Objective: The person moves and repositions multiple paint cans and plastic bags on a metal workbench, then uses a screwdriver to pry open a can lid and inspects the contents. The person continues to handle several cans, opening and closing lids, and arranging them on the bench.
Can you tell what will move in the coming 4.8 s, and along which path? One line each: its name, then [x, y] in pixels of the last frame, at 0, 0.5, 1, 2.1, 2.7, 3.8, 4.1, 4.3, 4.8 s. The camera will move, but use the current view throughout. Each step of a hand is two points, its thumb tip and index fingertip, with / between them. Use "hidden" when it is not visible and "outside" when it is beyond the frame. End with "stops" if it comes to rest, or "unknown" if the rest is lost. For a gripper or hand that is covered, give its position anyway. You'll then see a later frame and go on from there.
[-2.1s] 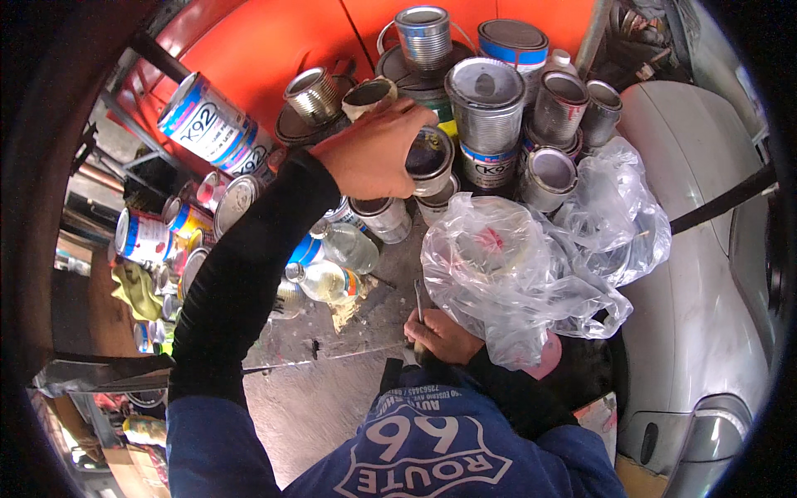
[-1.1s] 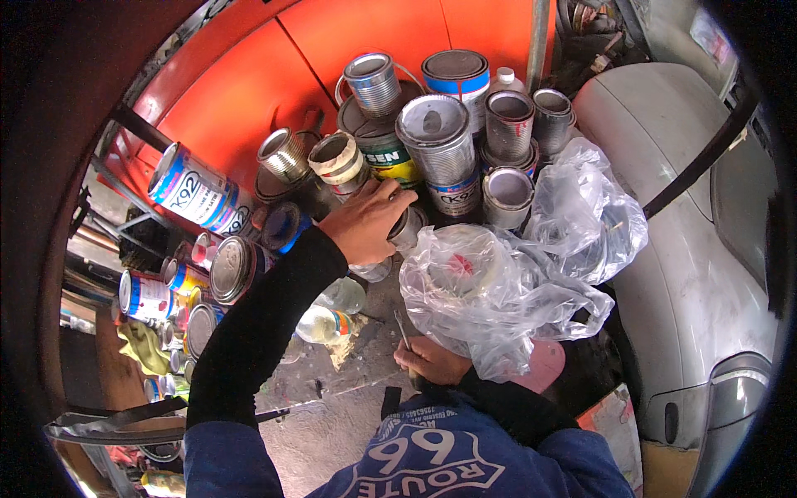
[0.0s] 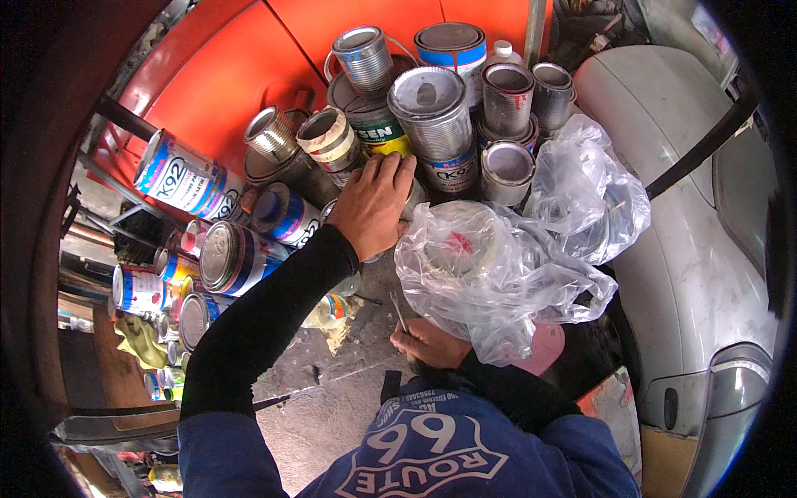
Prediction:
small dirty metal can: [411, 195] [412, 184] [395, 167] stops
screwdriver: [403, 326] [403, 326] [400, 332] [419, 337] [417, 338] [420, 326] [417, 326] [415, 330] [410, 342]
ribbed silver can: [361, 245] [361, 245] [361, 245] [361, 245] [358, 225] [333, 190] [314, 190] [316, 203] [285, 298]
round metal can lid: [340, 221] [340, 221] [340, 221] [340, 221] [348, 217] [315, 190] [276, 174] [281, 184] [238, 291]
left hand: [403, 219]/[409, 156] [404, 212]/[406, 150] [403, 246]/[390, 200] [427, 242]/[425, 216] [345, 241]/[349, 191] [331, 223]/[300, 133] [285, 210]/[284, 138] [278, 223]/[286, 147] [220, 345]/[223, 210]
right hand: [390, 337]/[401, 347] [389, 338]/[399, 347] [386, 339]/[397, 349] [406, 336]/[403, 339] [404, 330]/[407, 337] [404, 329]/[406, 333] [405, 325]/[407, 331] [400, 327]/[401, 329] [392, 325]/[385, 327]

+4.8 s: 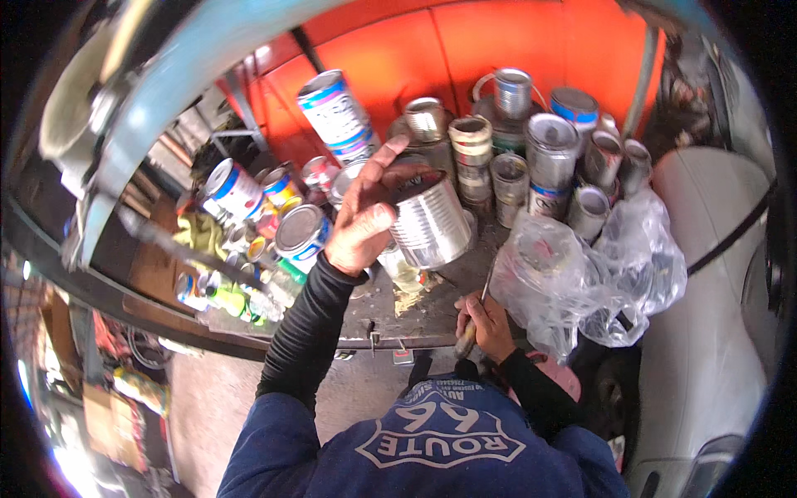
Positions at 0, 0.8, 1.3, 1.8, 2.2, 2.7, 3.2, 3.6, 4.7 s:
screwdriver: [474, 321] [322, 373] [312, 376] [340, 371] [364, 371] [362, 374] [361, 377] [364, 375] [366, 312]
ribbed silver can: [428, 219] [288, 334] [284, 347] [305, 348] [322, 340] [316, 346] [315, 348] [317, 347] [337, 320]
round metal can lid: [417, 187] [267, 320] [265, 335] [292, 340] [308, 329] [298, 332] [296, 334] [301, 331] [334, 315]
left hand: [387, 214]/[404, 141] [264, 358]/[271, 300] [263, 369]/[268, 313] [297, 376]/[281, 320] [322, 365]/[290, 322] [302, 376]/[297, 328] [303, 377]/[298, 331] [304, 376]/[297, 327] [353, 329]/[314, 302]
right hand: [468, 299]/[456, 303] [293, 342]/[296, 327] [281, 373]/[291, 327] [319, 336]/[316, 345] [338, 317]/[328, 340] [331, 320]/[319, 342] [329, 322]/[318, 344] [335, 317]/[325, 342] [376, 316]/[374, 309]

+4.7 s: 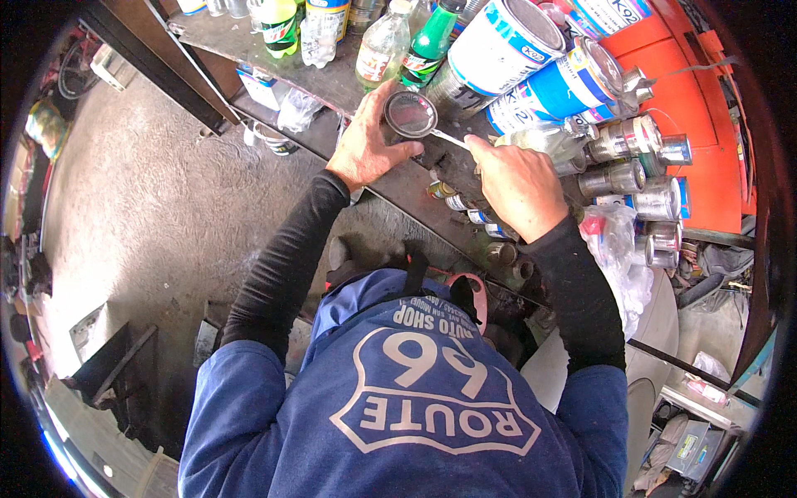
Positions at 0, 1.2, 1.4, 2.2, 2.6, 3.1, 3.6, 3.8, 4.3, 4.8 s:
screwdriver: [473, 148] [483, 153] [482, 150] [481, 156] [479, 163] [474, 169] [475, 171] [485, 183] [503, 215] [500, 214]
ribbed silver can: [408, 122] [423, 129] stops
round metal can lid: [410, 113] [426, 124] [427, 125] [425, 123] [422, 121] [415, 97] [414, 96] [406, 90] [388, 91] [394, 89]
left hand: [417, 146]/[394, 82] [425, 156]/[413, 97] [426, 156]/[413, 97] [428, 157]/[413, 97] [426, 139]/[418, 101] [408, 83]/[408, 85] [399, 83]/[403, 86] [379, 77]/[389, 80] [348, 95]/[366, 89] [359, 89]/[374, 89]
right hand: [485, 164]/[483, 153] [499, 167]/[493, 156] [501, 161]/[494, 151] [488, 164]/[486, 164] [480, 165]/[473, 166] [474, 171]/[465, 166] [473, 172]/[462, 170] [481, 175]/[464, 176] [500, 186]/[479, 189] [497, 188]/[478, 188]

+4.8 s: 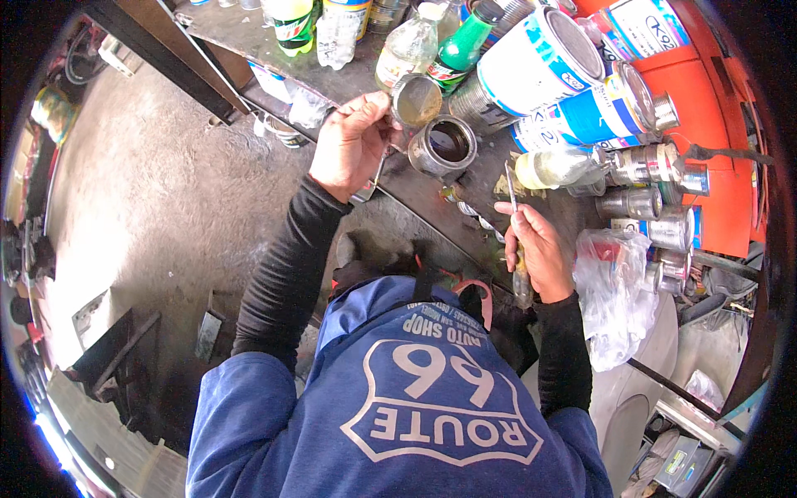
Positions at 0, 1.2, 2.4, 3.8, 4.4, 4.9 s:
screwdriver: [517, 237] [522, 103] [555, 271] hidden hidden hidden
ribbed silver can: [442, 147] [447, 144] [573, 217] [616, 176] stops
round metal can lid: [417, 100] [450, 141] [590, 222] [627, 174] stops
left hand: [380, 100]/[395, 100] [451, 177]/[434, 117] [560, 244]/[563, 191] [477, 212]/[481, 199] [396, 202]/[400, 192] [370, 209]/[375, 197]
right hand: [516, 211]/[496, 207] [558, 64]/[517, 102] [575, 248]/[567, 232] [611, 131]/[640, 109] [596, 96]/[631, 68] [628, 113]/[654, 83]

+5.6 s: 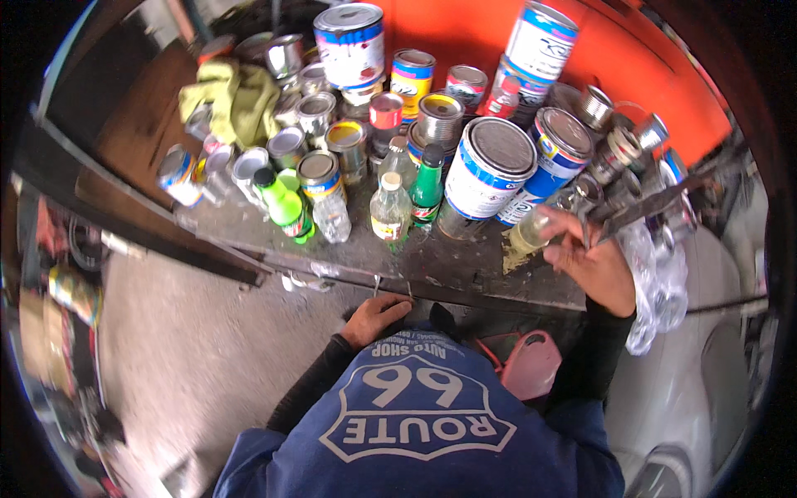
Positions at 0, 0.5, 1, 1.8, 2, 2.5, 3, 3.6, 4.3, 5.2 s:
screwdriver: hidden hidden [286, 269] [305, 280] [306, 274] [298, 285] [301, 289] [294, 292] [287, 299] [298, 285]
blue paint can with white band: [555, 149] [555, 149] [555, 149] [621, 239] [586, 251] [594, 252] stops
clear bottle of yellowish liquid: [533, 229] [533, 229] [533, 229] [533, 229] [533, 229] [546, 217] [556, 241] [553, 248] [561, 243] [561, 243]
left hand: [404, 308]/[407, 304] [354, 317]/[366, 294] [313, 292]/[317, 282] [331, 302]/[334, 292] [331, 299]/[335, 288] [322, 305]/[326, 294] [326, 312]/[329, 299] [319, 313]/[322, 301] [311, 316]/[315, 303] [318, 307]/[322, 294]
right hand: [546, 253]/[538, 217] [313, 278]/[318, 239] [557, 154]/[611, 131] [629, 221]/[668, 213] [582, 234]/[631, 224] [534, 210]/[559, 212] [561, 223]/[582, 225] [548, 224]/[578, 199] [519, 214]/[522, 171] [468, 178]/[506, 108]

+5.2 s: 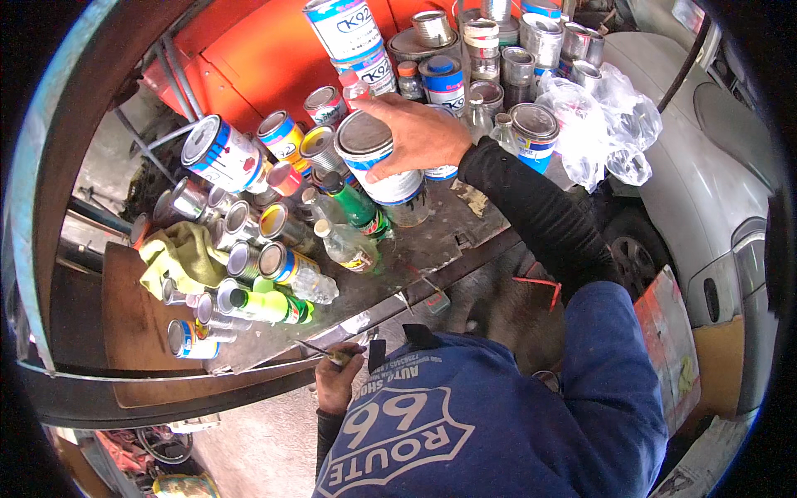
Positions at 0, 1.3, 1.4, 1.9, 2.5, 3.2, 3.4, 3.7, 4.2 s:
screwdriver: [331, 355] [332, 373] [331, 373] [326, 377] [330, 352] [333, 364] [326, 369] [331, 362] [330, 370]
white paint can with blue rim: [377, 156] [427, 91] stops
metal can with yellow-stained lid: [408, 208] [399, 182] [411, 180] [459, 208] [387, 173] stops
clear bottle with yellow label: [346, 247] [346, 247] [346, 247] [346, 247] [346, 247] [355, 236] [400, 225] [410, 200] [389, 214]
left hand: [359, 359]/[355, 347] [357, 374]/[353, 364] [355, 375]/[352, 365] [352, 378]/[347, 367] [357, 360]/[351, 347] [358, 371]/[353, 360] [348, 372]/[344, 361] [353, 368]/[349, 358] [350, 373]/[345, 363]
right hand: [375, 177]/[357, 99] [393, 209]/[427, 158] [400, 205]/[433, 155] [447, 239]/[486, 186] [408, 206]/[432, 165] [359, 265]/[374, 225] [391, 249]/[409, 213] [404, 226]/[424, 192] [325, 311]/[310, 255]

